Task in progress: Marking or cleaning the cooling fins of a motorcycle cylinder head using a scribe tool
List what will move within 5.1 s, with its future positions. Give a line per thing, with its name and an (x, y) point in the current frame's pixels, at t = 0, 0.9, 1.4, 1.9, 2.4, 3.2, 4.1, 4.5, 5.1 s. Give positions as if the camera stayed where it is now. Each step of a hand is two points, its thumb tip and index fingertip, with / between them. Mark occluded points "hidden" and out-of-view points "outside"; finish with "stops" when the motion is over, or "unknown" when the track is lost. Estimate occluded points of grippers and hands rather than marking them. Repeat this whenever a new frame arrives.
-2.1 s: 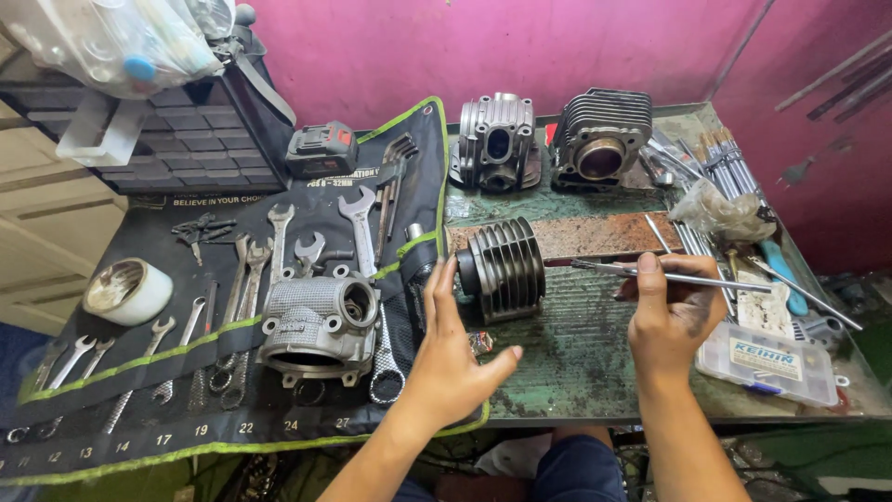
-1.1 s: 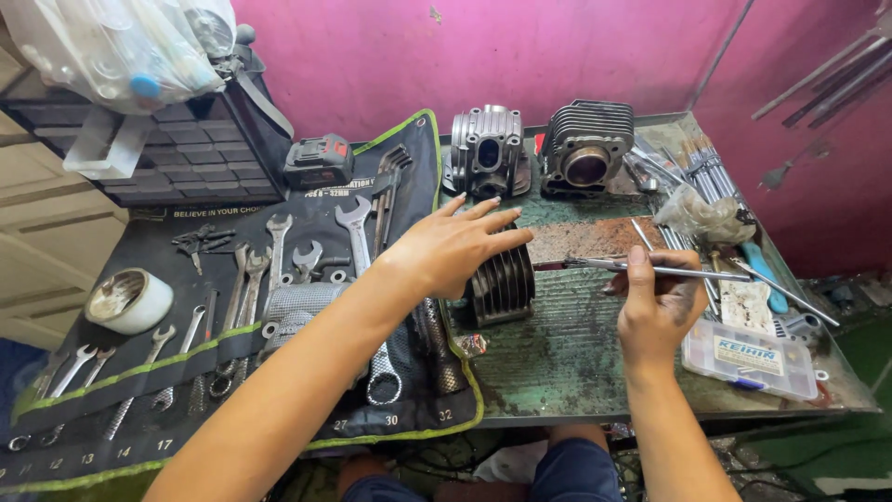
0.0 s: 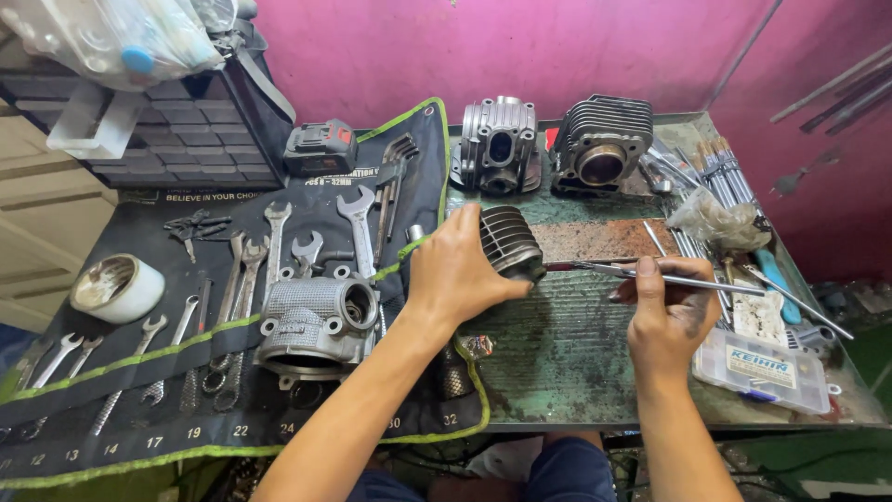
dark finned cylinder barrel: (507, 247) (508, 275) (506, 280) (505, 284) (505, 288) (519, 300) (508, 290) (509, 294) (502, 287)
long thin metal scribe tool: (669, 279) (628, 292) (648, 274) (629, 262) (614, 280) (657, 273) (646, 284) (636, 284) (627, 293)
left hand: (527, 292)/(479, 219) (515, 321)/(488, 235) (514, 325)/(486, 248) (516, 330)/(484, 255) (513, 333)/(487, 259) (518, 343)/(515, 274) (509, 336)/(489, 263) (510, 339)/(494, 267) (508, 334)/(480, 259)
right hand: (649, 255)/(654, 269) (597, 280)/(610, 287) (628, 259)/(633, 269) (606, 248)/(612, 259) (589, 262)/(599, 266) (636, 251)/(643, 261) (625, 266)/(632, 273) (610, 266)/(618, 276) (597, 281)/(607, 288)

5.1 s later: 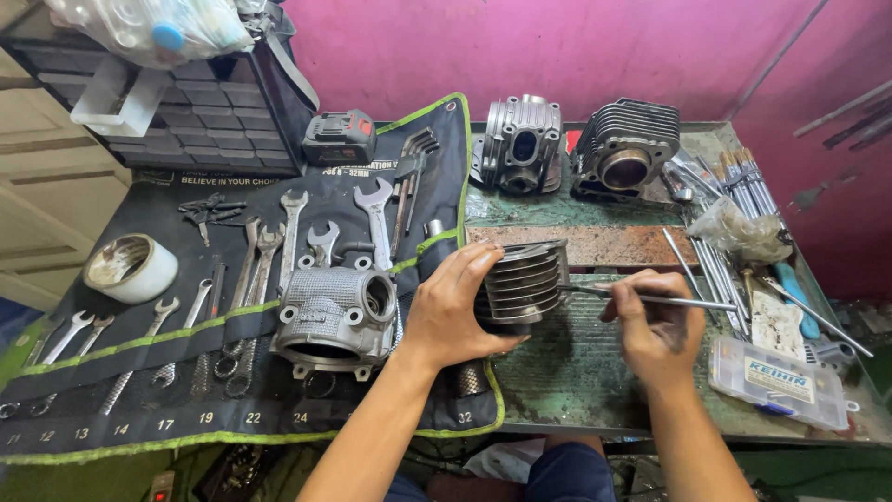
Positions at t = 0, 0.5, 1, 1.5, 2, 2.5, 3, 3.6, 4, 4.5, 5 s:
long thin metal scribe tool: (648, 297) (649, 285) (645, 295) (655, 290) (654, 299) (643, 286) (648, 283) (622, 313) (645, 311) (635, 314) (630, 319)
right hand: (618, 283)/(627, 290) (630, 271)/(638, 278) (615, 283)/(625, 292) (628, 277)/(636, 284) (617, 285)/(627, 292) (615, 276)/(620, 282) (621, 273)/(628, 282) (589, 307)/(597, 307) (615, 300)/(625, 303) (605, 309)/(611, 307) (603, 309)/(612, 310)

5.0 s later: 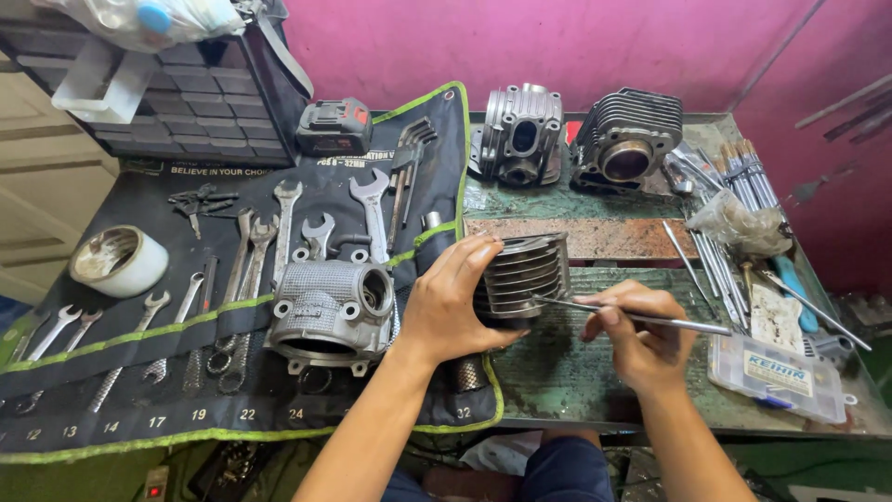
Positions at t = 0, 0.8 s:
long thin metal scribe tool: (633, 315) (669, 274)
right hand: (605, 306)/(614, 306) (639, 257)/(646, 262)

